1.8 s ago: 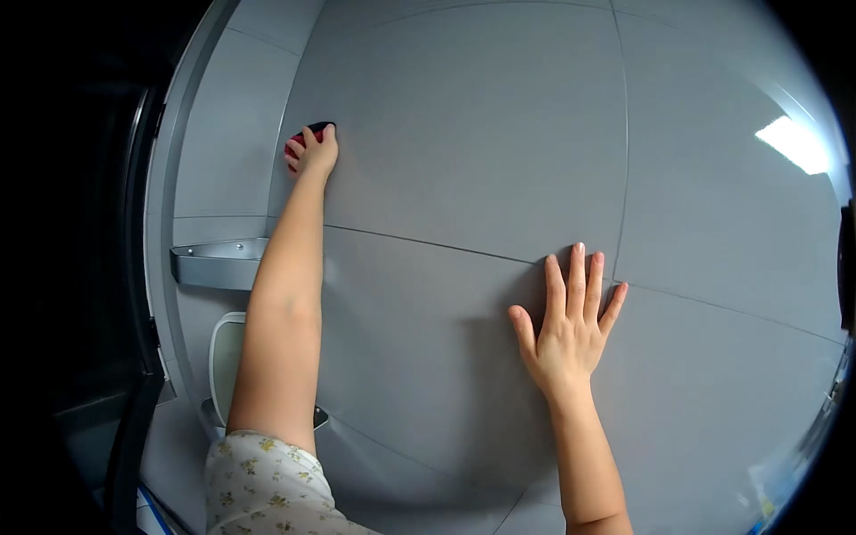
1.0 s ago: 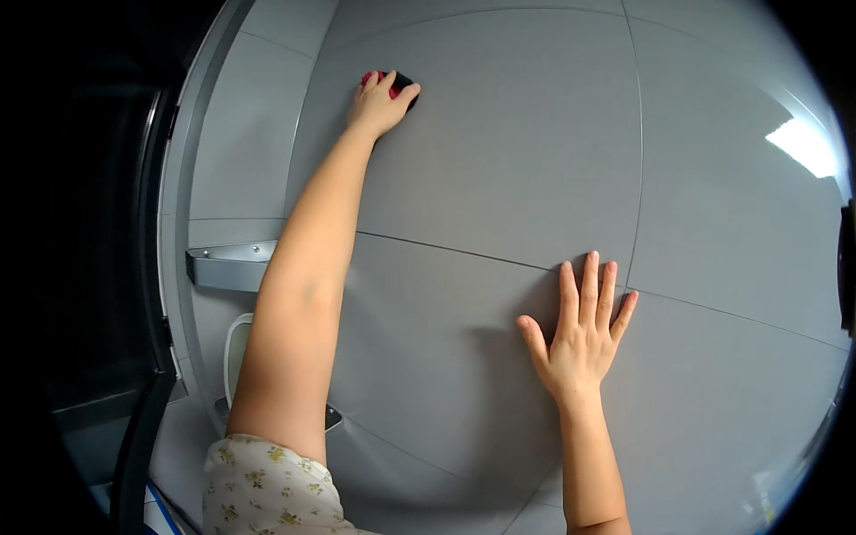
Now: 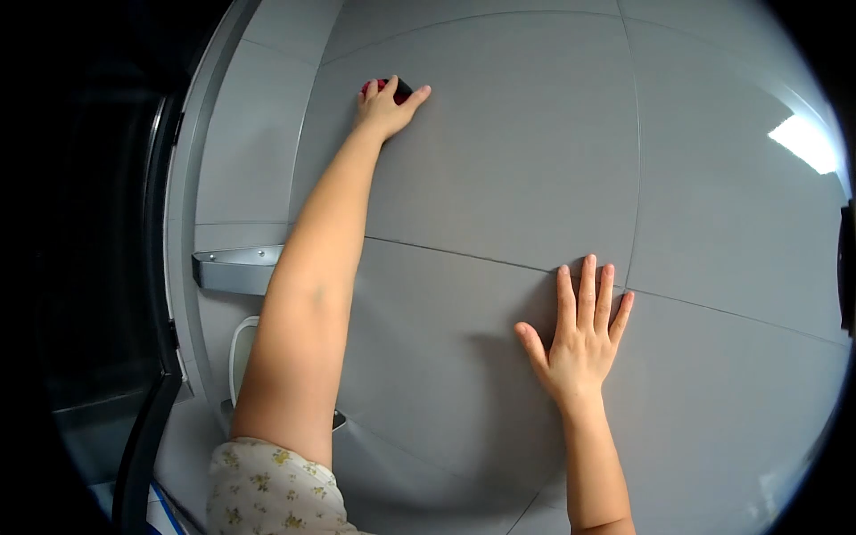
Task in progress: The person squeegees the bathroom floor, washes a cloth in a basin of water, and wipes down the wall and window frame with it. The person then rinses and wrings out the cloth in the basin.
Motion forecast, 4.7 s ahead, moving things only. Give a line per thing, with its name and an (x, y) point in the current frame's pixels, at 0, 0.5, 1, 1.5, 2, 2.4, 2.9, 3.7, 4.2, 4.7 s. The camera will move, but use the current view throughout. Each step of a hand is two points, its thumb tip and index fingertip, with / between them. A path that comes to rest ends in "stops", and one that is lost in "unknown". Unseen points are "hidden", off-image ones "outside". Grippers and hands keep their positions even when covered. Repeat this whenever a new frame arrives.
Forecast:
pink and black cloth: (387, 91) (380, 164) (354, 318) (444, 380) (470, 454) (369, 449) (455, 518) (353, 483) outside outside
left hand: (428, 92)/(392, 76) (412, 167)/(383, 140) (379, 305)/(348, 294) (470, 393)/(463, 351) (500, 472)/(486, 434) (382, 448)/(353, 436) (480, 520)/(439, 508) (352, 476)/(337, 472) (486, 518)/(506, 515) outside
right hand: (522, 320)/(568, 274) (519, 316)/(564, 271) (523, 315)/(560, 274) (551, 311)/(564, 284) (547, 313)/(562, 291) (489, 473)/(490, 446) (480, 478)/(482, 457) (459, 515)/(468, 493) outside outside/(439, 528)

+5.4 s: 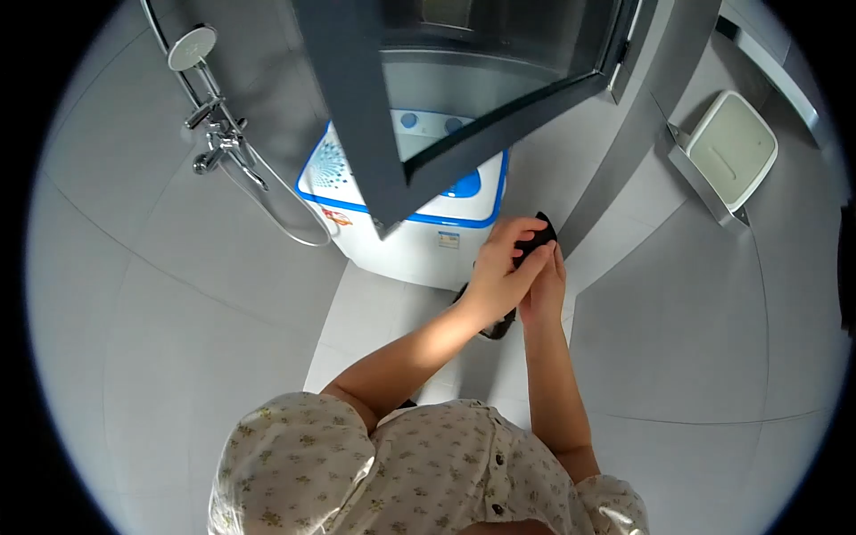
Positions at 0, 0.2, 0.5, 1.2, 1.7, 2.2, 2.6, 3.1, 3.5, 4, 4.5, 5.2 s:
pink and black cloth: (534, 241) (481, 170) (337, 34) (422, 156) (456, 115) (551, 86) (592, 82) (599, 87) (536, 91) (340, 72) (315, 4) outside
dark-framed glass window sash: (475, 47) (475, 47) (516, 13) (475, 32) (436, 31) (439, 9) (424, 9) (435, 4) (425, 4) outside outside outside
left hand: (540, 249)/(540, 227) (390, 206)/(397, 194) (306, 143)/(342, 127) (340, 124)/(330, 115) (325, 107)/(314, 108) (329, 101)/(307, 106) (330, 98)/(302, 105) (326, 100)/(299, 108) (332, 110)/(304, 115) (277, 129)/(326, 115) (298, 92)/(305, 92) (335, 51)/(307, 25)
right hand: (553, 243)/(539, 231) (510, 180)/(506, 153) (322, 56)/(369, 8) (403, 152)/(444, 150) (442, 112)/(481, 117) (540, 81)/(561, 94) (586, 75)/(595, 85) (595, 75)/(606, 86) (533, 88)/(544, 79) (320, 100)/(343, 64) (311, 16)/outside unknown

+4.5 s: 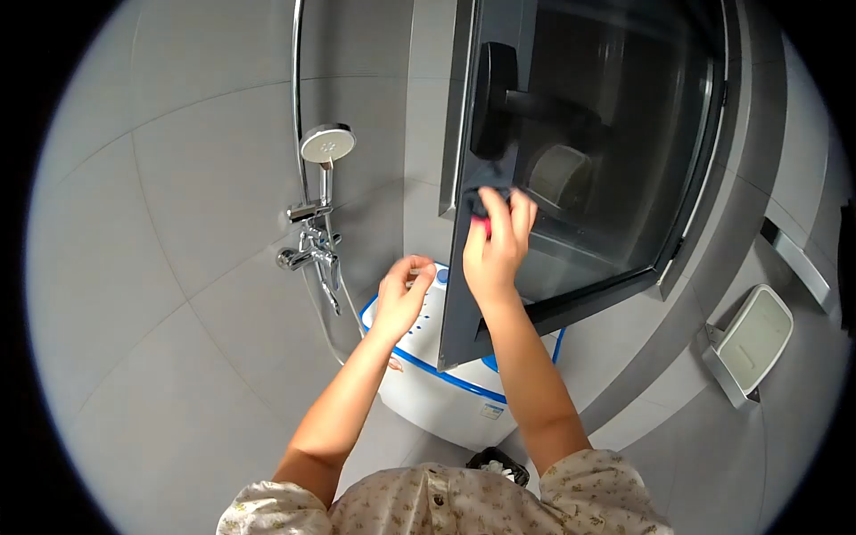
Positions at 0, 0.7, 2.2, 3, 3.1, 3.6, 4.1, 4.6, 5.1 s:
pink and black cloth: (488, 210) (585, 122) hidden (798, 97) hidden hidden hidden hidden (661, 489)
dark-framed glass window sash: (602, 154) (623, 138) (670, 38) (742, 182) (750, 191) (781, 223) (815, 221) (769, 274) (730, 339)
left hand: (431, 269)/(432, 268) (492, 266)/(468, 219) (598, 312)/(570, 208) (734, 257)/(745, 191) (808, 201)/(778, 74) unknown
right hand: (479, 218)/(486, 190) (594, 93)/(595, 103) unknown

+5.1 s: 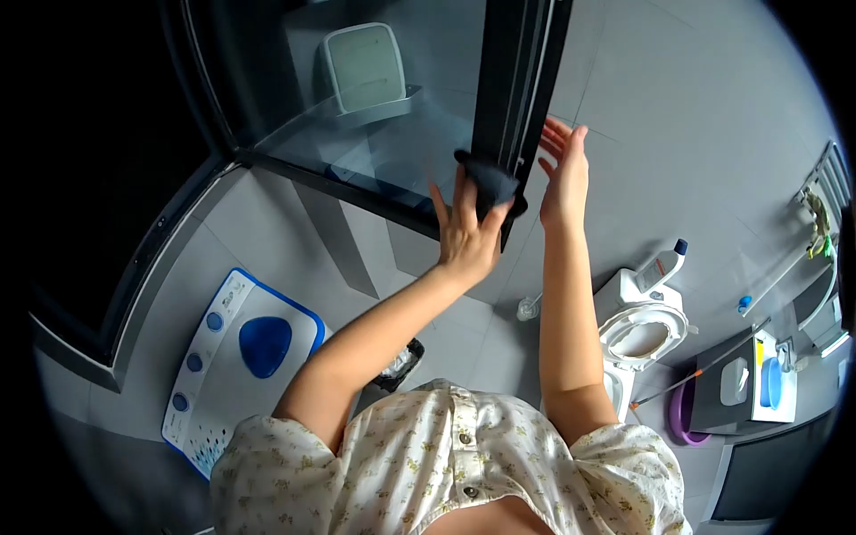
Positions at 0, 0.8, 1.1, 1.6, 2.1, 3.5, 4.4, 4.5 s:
pink and black cloth: (491, 183) (391, 214) (326, 189) (259, 165) (265, 175) (737, 491) (792, 444) (794, 433)
dark-framed glass window sash: (374, 60) (350, 87) (351, 88) (291, 84) (291, 84) hidden hidden hidden
left hand: (494, 215)/(513, 198) (396, 226)/(395, 223) (327, 199)/(329, 195) (263, 178)/(261, 166) (264, 168)/(259, 165) (747, 473)/(748, 483) (792, 446)/(790, 439) (794, 436)/(792, 428)
right hand: (586, 128)/(545, 119) (521, 179)/(544, 164) (359, 219)/(374, 193) (313, 227)/(326, 212) (314, 226)/(330, 212) (732, 512)/(738, 508) (795, 453)/(796, 449) (799, 442)/(800, 439)

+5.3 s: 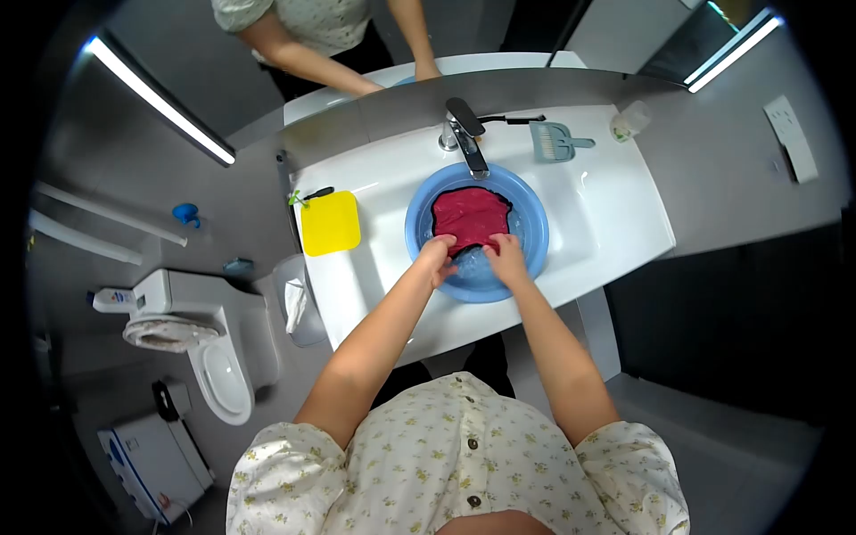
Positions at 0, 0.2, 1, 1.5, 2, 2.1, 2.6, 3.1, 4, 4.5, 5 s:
pink and black cloth: (471, 218) (473, 216) (477, 244) (457, 232) (476, 238) (477, 230) (493, 233) (513, 232) (548, 229) (485, 242) (490, 250)
left hand: (453, 240)/(450, 236) (443, 219)/(455, 222) (455, 224)/(465, 222) (440, 235)/(430, 230) (456, 218)/(472, 215) (464, 218)/(477, 213) (493, 218)/(499, 214) (554, 211)/(561, 216) (545, 223)/(543, 217) (478, 229)/(473, 234) (480, 241)/(480, 237)
right hand: (484, 248)/(491, 239) (459, 247)/(473, 232) (482, 243)/(475, 242) (484, 251)/(471, 223) (467, 240)/(468, 239) (463, 243)/(468, 241) (492, 212)/(482, 215) (563, 205)/(542, 207) (566, 219)/(553, 224) (519, 239)/(512, 230) (501, 216)/(499, 226)

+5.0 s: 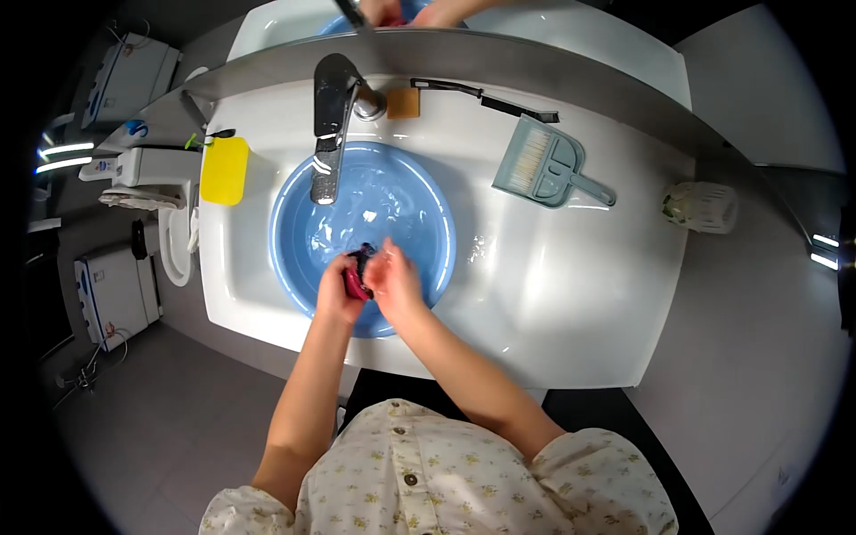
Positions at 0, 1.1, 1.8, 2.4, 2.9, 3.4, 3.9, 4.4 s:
pink and black cloth: (358, 273) (366, 234) (348, 270) (325, 274) (334, 291) (224, 451) (188, 397) (164, 454)
left hand: (351, 257)/(359, 250) (317, 256)/(333, 253) (322, 257)/(329, 234) (299, 243)/(324, 273) (293, 254)/(319, 271) (250, 491)/(170, 432) (183, 398)/(169, 388) (161, 456)/(164, 455)
right hand: (393, 238)/(379, 252) (377, 259)/(349, 233) (330, 231)/(346, 212) (315, 233)/(325, 258) (312, 245)/(332, 264) (205, 423)/(193, 381) (174, 389)/(173, 373) (167, 435)/(172, 437)

